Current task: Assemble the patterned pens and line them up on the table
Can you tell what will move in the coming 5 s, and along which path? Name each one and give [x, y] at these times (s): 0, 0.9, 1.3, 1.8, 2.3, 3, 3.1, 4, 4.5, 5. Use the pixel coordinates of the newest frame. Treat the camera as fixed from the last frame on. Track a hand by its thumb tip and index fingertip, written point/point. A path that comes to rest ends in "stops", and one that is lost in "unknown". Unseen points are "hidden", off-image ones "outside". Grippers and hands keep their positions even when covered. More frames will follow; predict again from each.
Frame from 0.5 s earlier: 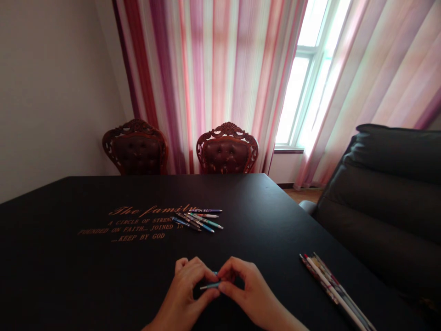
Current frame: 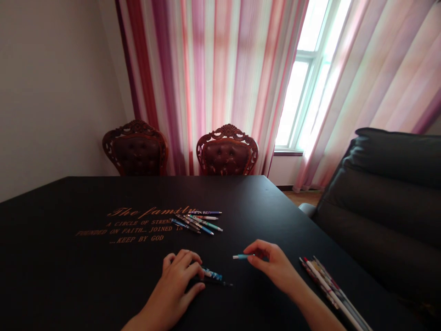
blue patterned pen barrel: [210, 275] [210, 275] [210, 275] [204, 268] [202, 255] [209, 265] [209, 266] [209, 264] [209, 264] [213, 256]
pen tip section with blue grip: [242, 257] [235, 266] [226, 275] [241, 253] [244, 251] [235, 261] [234, 262] [232, 263] [232, 264] [235, 256]
pen ink refill: [219, 282] [212, 269] [211, 276] [221, 252] [224, 251] hidden hidden hidden hidden hidden
left hand: [200, 284]/[204, 281] [199, 272]/[201, 275] [207, 279]/[207, 281] [192, 270]/[197, 266] [191, 260]/[193, 257] [200, 268]/[201, 266] [201, 268]/[200, 266] [199, 264]/[199, 262] [200, 268]/[198, 263] [193, 248]/[202, 256]
right hand: [248, 258]/[245, 255] [241, 267]/[239, 264] [232, 275]/[231, 271] [247, 253]/[245, 252] [250, 252]/[248, 250] [239, 262]/[241, 260] [238, 260]/[241, 265] [239, 258]/[242, 274] [239, 255]/[242, 278] [242, 251]/[240, 266]

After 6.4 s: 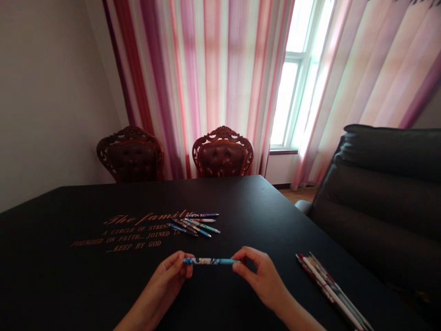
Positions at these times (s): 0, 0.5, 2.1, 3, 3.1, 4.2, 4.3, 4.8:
blue patterned pen barrel: [206, 261] [202, 263] [329, 274] [322, 266] stops
pen tip section with blue grip: [227, 261] [222, 271] [360, 309] [341, 291] stops
green patterned pen barrel: [197, 223] [197, 223] [197, 223] [197, 223] [197, 223] [179, 248] [182, 250] [196, 259]
green rubber pen grip: [212, 229] [212, 229] [212, 229] [212, 229] [212, 229] [200, 242] [204, 246] [218, 256]
white pen tip section: hidden hidden hidden hidden hidden [207, 239] [211, 243] [228, 253]
small translucent cap: hidden hidden hidden hidden hidden hidden [225, 281] [216, 286]
left hand: [187, 256]/[193, 261] [184, 250]/[191, 256] [195, 263]/[201, 268] [198, 267]/[202, 275] [198, 267]/[201, 274] [176, 249]/[173, 249] [179, 250]/[176, 250] [192, 258]/[194, 260]
right hand: [233, 264]/[232, 266] [229, 274]/[227, 272] [369, 318]/[357, 303] [215, 240]/[216, 231] unknown

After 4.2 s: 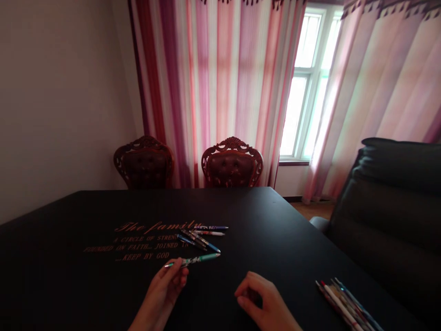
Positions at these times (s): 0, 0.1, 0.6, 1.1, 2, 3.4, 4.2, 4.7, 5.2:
green patterned pen barrel: [187, 262] [190, 265] [206, 276] [213, 287] [214, 287] [207, 284] [211, 283] stops
green rubber pen grip: [208, 257] [212, 262] [229, 275] [235, 285] [234, 289] [257, 274] [252, 272] [234, 301] [227, 318]
white pen tip section: [217, 255] [222, 260] [240, 273] [245, 283] [243, 290] [250, 279] [247, 274] [226, 302] [239, 316]
pen ink refill: hidden hidden hidden hidden hidden [237, 293] [224, 285] stops
small translucent cap: hidden [238, 306] [228, 311] stops
left hand: [185, 263]/[182, 263] [189, 264]/[186, 265] [203, 275]/[204, 278] [209, 282]/[208, 297] [210, 284]/[209, 292] [201, 290]/[207, 288] [205, 302]/[209, 304] [219, 300]/[228, 299] [225, 319]/[224, 316]
right hand: [241, 299]/[238, 300] [240, 315]/[233, 311] [245, 275]/[242, 295] [244, 280]/[249, 303] [241, 291]/[241, 286] [251, 274]/[251, 277] [255, 272]/[251, 273] [237, 306]/[235, 299] [229, 322]/[230, 316]

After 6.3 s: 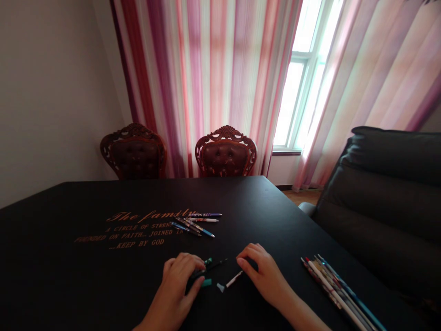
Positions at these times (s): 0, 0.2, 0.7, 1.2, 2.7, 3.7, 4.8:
green rubber pen grip: [206, 283] [204, 284] [205, 274] [209, 272] [225, 273] [241, 251] [231, 263]
white pen tip section: [234, 279] [235, 280] [236, 258] [226, 270] [227, 272] [243, 251] [233, 264]
left hand: [202, 278]/[206, 272] [194, 265]/[197, 263] [199, 277]/[204, 276] [206, 277]/[206, 277] [202, 280]/[205, 277] [192, 265]/[193, 268] [205, 278]/[204, 267]
right hand: [240, 260]/[239, 267] [243, 266]/[242, 265] [245, 262]/[244, 262] [236, 270]/[236, 270] [233, 273]/[232, 271] [248, 252]/[248, 250] [238, 263]/[238, 261]

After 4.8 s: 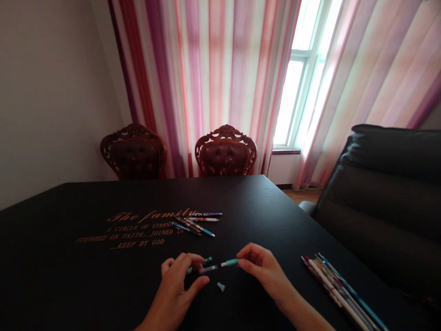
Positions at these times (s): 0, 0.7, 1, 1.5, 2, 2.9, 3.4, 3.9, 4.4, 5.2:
green patterned pen barrel: [203, 263] [201, 262] [200, 262] [204, 265] [208, 272] [207, 272] [203, 262] [202, 259] [203, 263] [215, 264]
green rubber pen grip: [232, 262] [242, 250] [242, 249] [240, 254] [230, 266] [228, 267] [222, 253] [219, 247] [221, 247] [235, 254]
white pen tip section: [234, 262] [244, 250] [245, 249] [243, 253] [239, 264] [237, 266] [231, 250] [227, 244] [229, 241] [246, 249]
pen ink refill: [213, 268] [224, 253] [224, 253] [224, 258] hidden hidden hidden hidden hidden hidden
left hand: [205, 277]/[204, 266] [193, 265]/[196, 263] [192, 266]/[195, 263] [198, 270]/[201, 266] [203, 277]/[205, 272] [203, 273]/[205, 271] [199, 267]/[203, 262] [198, 262]/[200, 258] [204, 267]/[203, 260] [194, 259]/[208, 255]
right hand: [238, 261]/[238, 259] [248, 249]/[248, 248] [249, 249]/[248, 248] [246, 255]/[245, 252] [238, 265]/[238, 263] [235, 265]/[239, 273] [239, 253]/[238, 270] [236, 260]/[235, 264] [236, 260]/[234, 253] [242, 253]/[238, 251]

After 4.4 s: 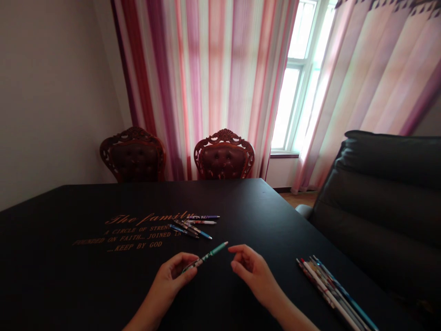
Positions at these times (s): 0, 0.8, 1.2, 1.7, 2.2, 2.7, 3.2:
green patterned pen barrel: [198, 263] [209, 264] [209, 266] [215, 269] [209, 259] [203, 260] [203, 264]
green rubber pen grip: [217, 249] [231, 256] [230, 258] [234, 258] [230, 254] [226, 255] [225, 263]
white pen tip section: [225, 244] [241, 251] [241, 255] [245, 252] [240, 250] [236, 254] [235, 262]
left hand: [200, 268]/[200, 262] [190, 261]/[204, 257] [190, 263]/[202, 261] [201, 272]/[204, 270] [196, 262]/[200, 258] [195, 262]/[197, 259] [197, 265]/[196, 262]
right hand: [231, 262]/[230, 255] [237, 255]/[234, 253] [236, 258]/[233, 256] [238, 259]/[237, 253] [233, 259]/[232, 252] [241, 253]/[242, 251] [234, 263]/[237, 263]

